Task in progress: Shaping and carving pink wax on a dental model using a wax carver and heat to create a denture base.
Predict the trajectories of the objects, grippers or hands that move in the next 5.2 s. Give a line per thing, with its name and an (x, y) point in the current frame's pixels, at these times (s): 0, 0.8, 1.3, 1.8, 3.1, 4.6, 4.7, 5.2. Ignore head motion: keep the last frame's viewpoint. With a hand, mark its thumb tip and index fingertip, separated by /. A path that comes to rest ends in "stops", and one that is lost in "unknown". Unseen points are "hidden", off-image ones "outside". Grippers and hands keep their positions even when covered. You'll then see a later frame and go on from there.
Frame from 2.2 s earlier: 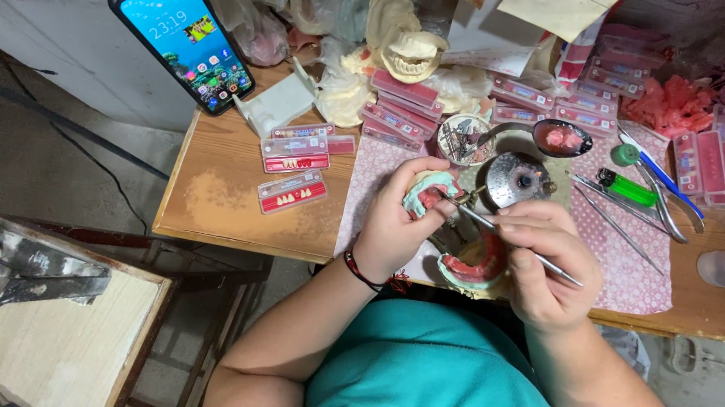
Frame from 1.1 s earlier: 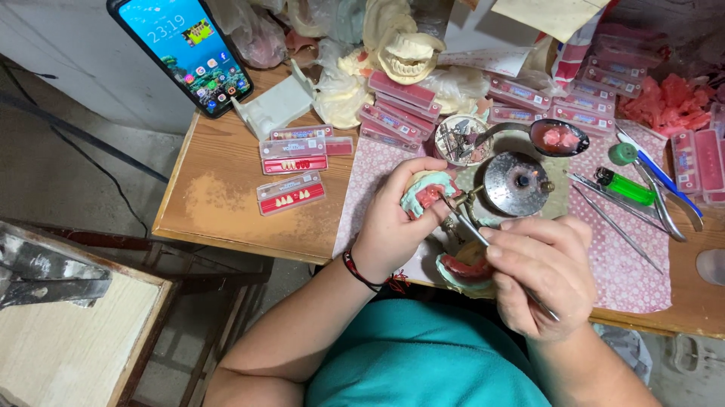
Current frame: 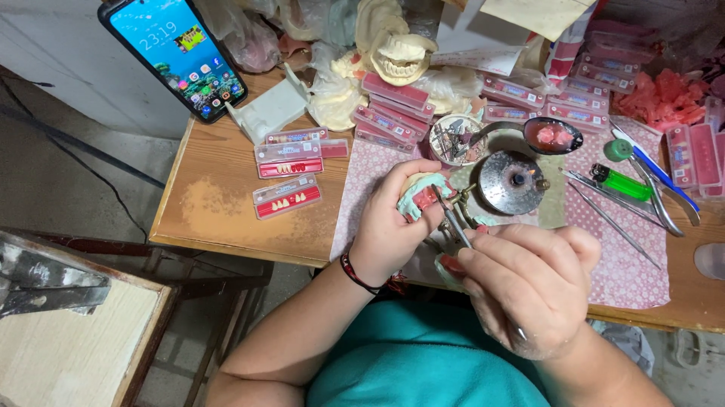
metal wax carver: (466, 244) (477, 238) (483, 238) (496, 235) (478, 252) (494, 244) (494, 243) (479, 250)
right hand: (469, 280)/(463, 255) (489, 273)/(477, 247) (496, 263)/(486, 242) (514, 262)/(499, 244) (494, 282)/(483, 260) (507, 270)/(496, 251) (507, 270)/(495, 250) (491, 279)/(481, 258)

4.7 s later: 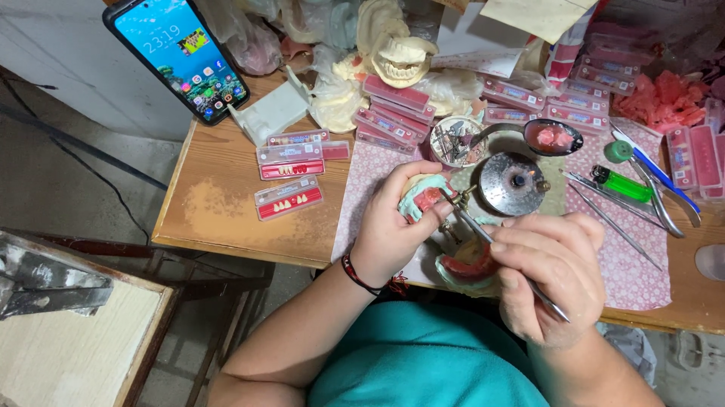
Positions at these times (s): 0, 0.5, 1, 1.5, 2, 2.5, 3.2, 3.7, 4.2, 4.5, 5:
metal wax carver: (493, 244) (478, 251) (491, 248) (637, 195) (659, 210) (581, 223) stops
left hand: (446, 206)/(439, 171) (437, 208)/(439, 171) (445, 206)/(438, 171) (444, 204)/(437, 174) (445, 209)/(450, 173) (463, 210)/(466, 176) (460, 216)/(465, 182) (445, 226)/(463, 189) (459, 225)/(471, 187) (461, 231)/(469, 188) (453, 229)/(468, 189)
right hand: (506, 272)/(495, 252) (491, 280)/(481, 259) (507, 276)/(495, 256) (655, 198)/(644, 188) (646, 243)/(654, 193) (586, 226)/(579, 224) (550, 248)/(548, 244) (503, 234)/(506, 224) (465, 242)/(469, 242) (462, 241)/(466, 241) (465, 234)/(470, 240)

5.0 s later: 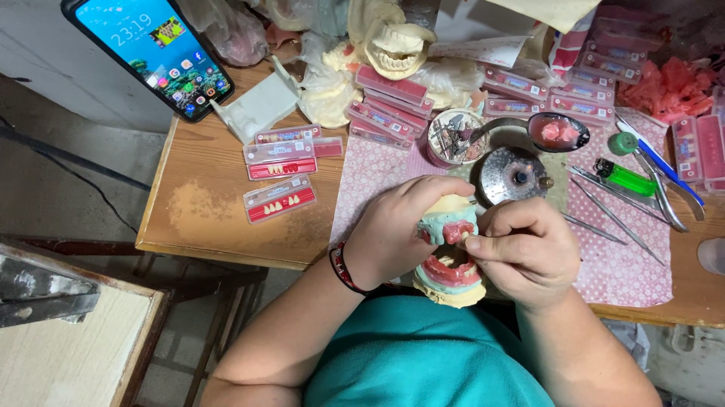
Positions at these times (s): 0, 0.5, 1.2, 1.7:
left hand: (453, 233)/(468, 192) (457, 235)/(469, 192) (459, 235)/(470, 192) (428, 237)/(467, 192)

